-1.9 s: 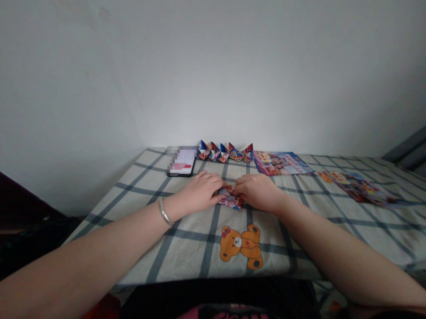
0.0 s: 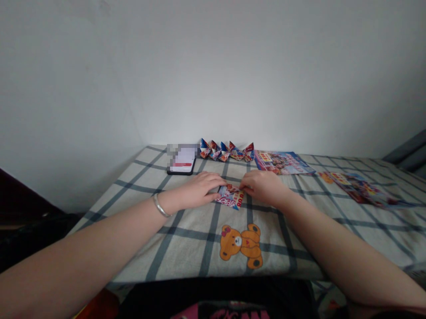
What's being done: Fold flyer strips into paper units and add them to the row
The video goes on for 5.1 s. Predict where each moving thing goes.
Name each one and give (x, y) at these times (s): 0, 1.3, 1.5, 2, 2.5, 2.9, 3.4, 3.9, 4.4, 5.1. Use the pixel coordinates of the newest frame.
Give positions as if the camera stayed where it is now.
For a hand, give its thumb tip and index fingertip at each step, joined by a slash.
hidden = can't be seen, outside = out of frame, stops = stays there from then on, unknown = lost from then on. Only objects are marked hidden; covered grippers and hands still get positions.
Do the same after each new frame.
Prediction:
colorful folded flyer paper: (230, 196) (223, 197) (220, 198) (224, 183) (230, 186) (227, 187) (225, 187) (225, 187) (226, 187) (226, 191)
left hand: (220, 196)/(227, 186) (221, 198)/(221, 187) (222, 191)/(219, 188) (219, 178)/(216, 178) (222, 191)/(220, 192) (216, 191)/(221, 193) (223, 201)/(222, 191) (220, 198)/(223, 190) (215, 195)/(224, 193) (223, 200)/(221, 197)
right hand: (246, 188)/(241, 190) (239, 190)/(237, 190) (237, 188)/(235, 190) (233, 194)/(235, 192) (241, 184)/(234, 182) (237, 190)/(227, 187) (234, 195)/(226, 190) (237, 192)/(227, 187) (235, 195)/(227, 189) (233, 199)/(229, 198)

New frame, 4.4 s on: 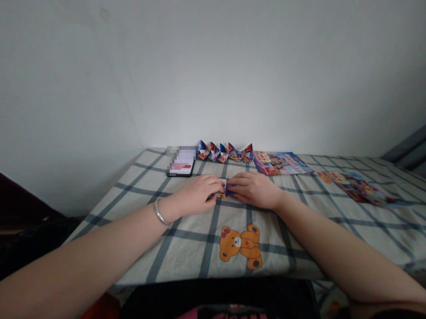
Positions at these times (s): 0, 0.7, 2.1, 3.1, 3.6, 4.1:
left hand: (214, 197)/(224, 194) (222, 201)/(221, 198) (222, 193)/(216, 195) (221, 190)/(216, 189) (218, 191)/(212, 193) (212, 187)/(211, 188)
right hand: (234, 196)/(226, 190) (232, 200)/(228, 199) (232, 188)/(234, 190) (231, 187)/(233, 188) (231, 187)/(232, 187) (233, 191)/(232, 191)

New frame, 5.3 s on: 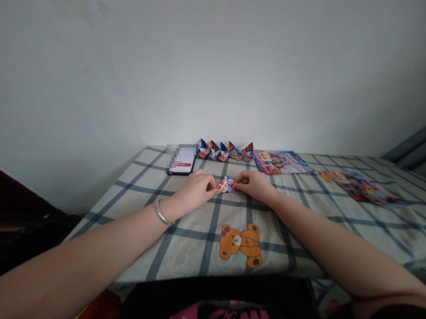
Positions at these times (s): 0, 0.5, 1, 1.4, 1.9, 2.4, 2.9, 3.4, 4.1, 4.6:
left hand: (219, 189)/(214, 191) (219, 188)/(226, 185) (221, 188)/(227, 185) (222, 194)/(231, 188) (221, 197)/(232, 189) (221, 197)/(233, 189) (224, 198)/(234, 188) (223, 199)/(234, 188) (222, 204)/(233, 188) (217, 205)/(226, 191)
right hand: (233, 186)/(235, 186) (235, 187)/(232, 184) (236, 186)/(233, 186) (243, 189)/(239, 188) (244, 185)/(239, 184) (246, 184)/(244, 186) (246, 184)/(239, 188) (247, 185)/(245, 189) (250, 184)/(247, 186) (247, 186)/(244, 190)

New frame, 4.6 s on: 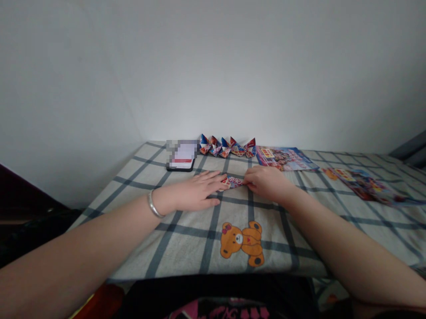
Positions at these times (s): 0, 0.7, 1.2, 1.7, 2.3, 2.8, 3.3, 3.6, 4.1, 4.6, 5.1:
colorful folded flyer paper: (232, 182) (229, 182) (227, 183) (227, 180) (224, 173) (224, 172) (227, 175) (229, 178) (228, 183) stops
left hand: (217, 202)/(227, 188) (216, 197)/(216, 200) (219, 192)/(226, 184) (224, 185)/(225, 181) (224, 175)/(227, 166) (224, 174)/(227, 164) (225, 179)/(227, 160) (223, 178)/(230, 169) (222, 184)/(230, 183) (222, 185)/(228, 180) (224, 180)/(225, 173)
right hand: (249, 183)/(246, 187) (245, 186)/(248, 189) (233, 186)/(232, 181) (234, 184)/(233, 182) (231, 181)/(228, 177) (230, 179)/(226, 173) (233, 178)/(230, 173) (236, 177)/(233, 177) (236, 181)/(233, 180) (228, 187)/(227, 177) (226, 193)/(225, 183)

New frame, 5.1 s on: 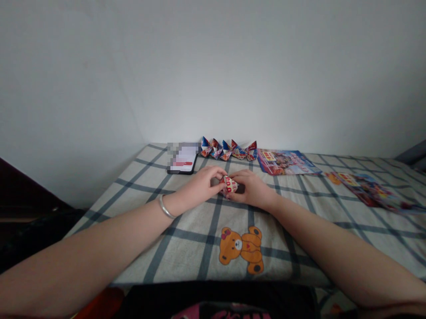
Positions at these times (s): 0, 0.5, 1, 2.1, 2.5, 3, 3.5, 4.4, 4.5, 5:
colorful folded flyer paper: (230, 185) (230, 184) (231, 184) (231, 183) (231, 185) (229, 183) (228, 184) (228, 183) (228, 181) (227, 176)
left hand: (224, 184)/(226, 177) (229, 184)/(226, 188) (229, 187)/(226, 188) (228, 183)/(218, 188) (230, 186)/(226, 186) (228, 186)/(227, 187) (227, 186)/(226, 188) (225, 184)/(225, 187) (224, 182)/(223, 185) (219, 179)/(228, 173)
right hand: (226, 197)/(226, 187) (229, 188)/(233, 190) (227, 189)/(233, 191) (229, 189)/(235, 190) (228, 190)/(232, 190) (231, 186)/(231, 186) (230, 188)/(230, 189) (231, 188)/(228, 185) (233, 187)/(228, 186) (234, 182)/(235, 182)

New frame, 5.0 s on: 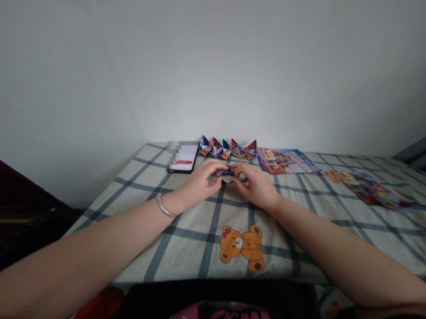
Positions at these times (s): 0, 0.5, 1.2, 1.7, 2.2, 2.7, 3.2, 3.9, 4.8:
colorful folded flyer paper: (227, 175) (227, 174) (230, 180) (230, 184) stops
left hand: (219, 177)/(228, 171) (218, 173)/(223, 168) (224, 181)/(228, 172) (225, 182)/(228, 179) (226, 185)/(228, 186) (227, 188)/(226, 190) (227, 191)/(228, 192) (225, 188)/(216, 183) (223, 185)/(222, 181)
right hand: (234, 180)/(235, 181) (238, 177)/(236, 173) (244, 180)/(231, 180) (237, 191)/(227, 182) (236, 186)/(232, 189) (236, 189)/(232, 188) (236, 188)/(237, 189) (235, 191)/(241, 185) (234, 188)/(239, 186)

